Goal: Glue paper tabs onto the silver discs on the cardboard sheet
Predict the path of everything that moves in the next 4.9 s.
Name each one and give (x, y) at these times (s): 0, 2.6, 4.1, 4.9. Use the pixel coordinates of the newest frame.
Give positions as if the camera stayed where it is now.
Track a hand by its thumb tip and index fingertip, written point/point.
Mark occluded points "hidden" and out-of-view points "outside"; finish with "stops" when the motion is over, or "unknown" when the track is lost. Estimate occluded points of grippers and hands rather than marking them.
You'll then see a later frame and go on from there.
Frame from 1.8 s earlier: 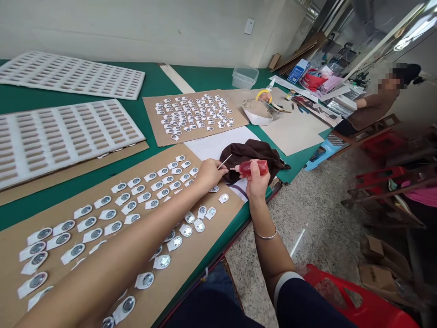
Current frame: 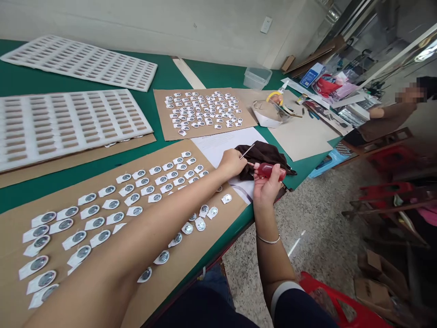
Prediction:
red glue squeeze bottle: (269, 171) (217, 152) stops
right hand: (280, 164)/(270, 166) (190, 182)/(194, 180) (231, 214)/(226, 211) (227, 216)/(222, 219)

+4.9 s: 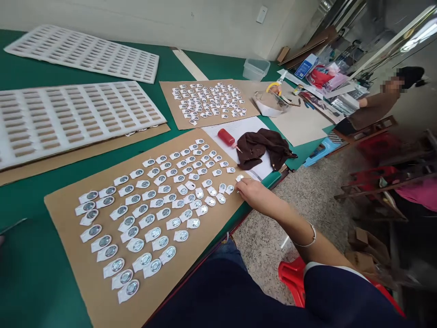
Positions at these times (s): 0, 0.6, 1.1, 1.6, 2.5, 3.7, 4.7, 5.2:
silver disc with white tab: hidden (193, 176) (193, 178) (191, 178) (108, 201) (116, 209) (114, 215) (112, 215)
small dark metal insert: (238, 190) (237, 191) (239, 189) (224, 178) (99, 192) hidden hidden hidden
right hand: (242, 190)/(237, 193) (243, 191)/(238, 194) (244, 189)/(240, 191) (230, 179)/(226, 181) (95, 193)/(114, 181) (125, 208)/(116, 209) (126, 215)/(121, 218) (121, 215)/(120, 219)

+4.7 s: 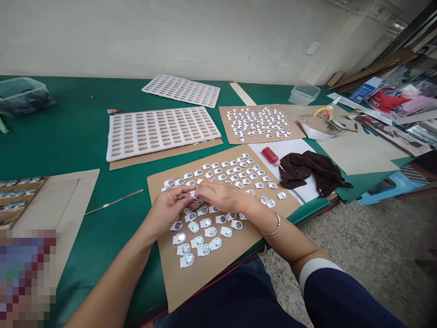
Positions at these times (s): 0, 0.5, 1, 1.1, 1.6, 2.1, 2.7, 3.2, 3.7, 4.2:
right hand: (200, 197)/(195, 198) (200, 195)/(197, 198) (201, 191)/(198, 195) (201, 190)/(198, 194) (201, 190)/(199, 194) (201, 193)/(199, 197) (202, 189)/(202, 193) (203, 183)/(203, 179) (199, 193)/(201, 192) (201, 194)/(201, 195)

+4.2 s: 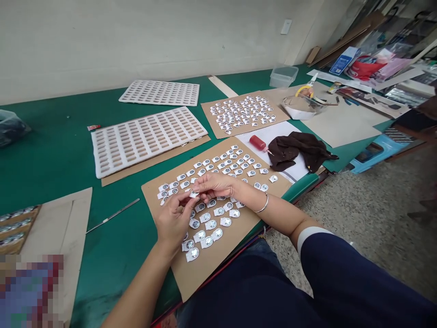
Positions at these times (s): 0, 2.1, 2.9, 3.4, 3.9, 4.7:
red glue squeeze bottle: (257, 143) (257, 143) (257, 143) (256, 143) (255, 144) (176, 129)
metal tweezers: (113, 216) (128, 204) (113, 213) (113, 211) (66, 194) (131, 172)
silver disc with white tab: (194, 194) (211, 157) (172, 179) stops
left hand: (195, 198)/(191, 192) (125, 204)/(119, 203) (115, 215)/(113, 217) (113, 218)/(112, 221) (91, 200)/(97, 199) (156, 176)/(154, 175)
right hand: (192, 192)/(194, 193) (210, 159)/(213, 158) (169, 178)/(173, 177) (219, 139)/(223, 140) (251, 150)/(259, 148) (165, 120)/(171, 133)

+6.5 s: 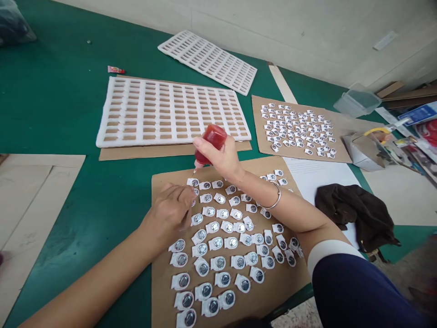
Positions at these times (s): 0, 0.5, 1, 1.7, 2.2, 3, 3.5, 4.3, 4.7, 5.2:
red glue squeeze bottle: (210, 144) (202, 160) (200, 162) (199, 163) (201, 161) (202, 160) (204, 159) (207, 159) (206, 161) (205, 164)
metal tweezers: (186, 216) (198, 231) (199, 233) (198, 233) (198, 233) (198, 233) (198, 233) (191, 229) (178, 209) (175, 202)
left hand: (191, 200)/(198, 202) (196, 203)/(198, 209) (197, 203)/(199, 208) (195, 203)/(198, 206) (196, 203)/(198, 204) (195, 203)/(198, 205) (198, 203)/(199, 207) (195, 205)/(199, 208) (189, 198)/(194, 198) (186, 194)/(190, 197)
right hand: (192, 138)/(201, 148) (181, 168)/(195, 167) (180, 171)/(194, 168) (181, 170)/(195, 168) (182, 168)/(196, 168) (183, 166)/(197, 167) (184, 165)/(196, 164) (185, 165)/(197, 162) (184, 168)/(196, 163) (183, 171)/(194, 165)

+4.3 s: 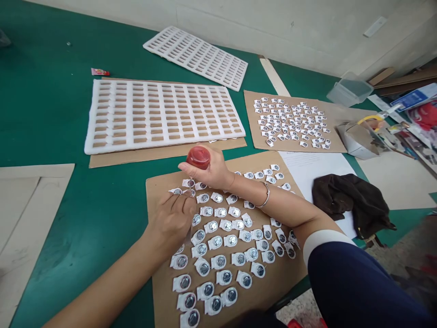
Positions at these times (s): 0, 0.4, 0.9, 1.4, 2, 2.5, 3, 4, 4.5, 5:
red glue squeeze bottle: (198, 159) (197, 162) (196, 165) (211, 163) (212, 174) (211, 176) (213, 174) (215, 172) stops
metal tweezers: (188, 231) (173, 212) (170, 205) (165, 194) (160, 181) stops
left hand: (191, 206)/(195, 209) (184, 200)/(189, 200) (181, 196)/(186, 199) unknown
right hand: (177, 166)/(190, 162) (177, 170)/(189, 164) (175, 173)/(187, 166) (189, 175)/(199, 165) (195, 182)/(202, 173) (194, 183)/(201, 173) (195, 183)/(202, 174) (198, 178)/(205, 174) (198, 177)/(205, 172) (199, 175)/(205, 169)

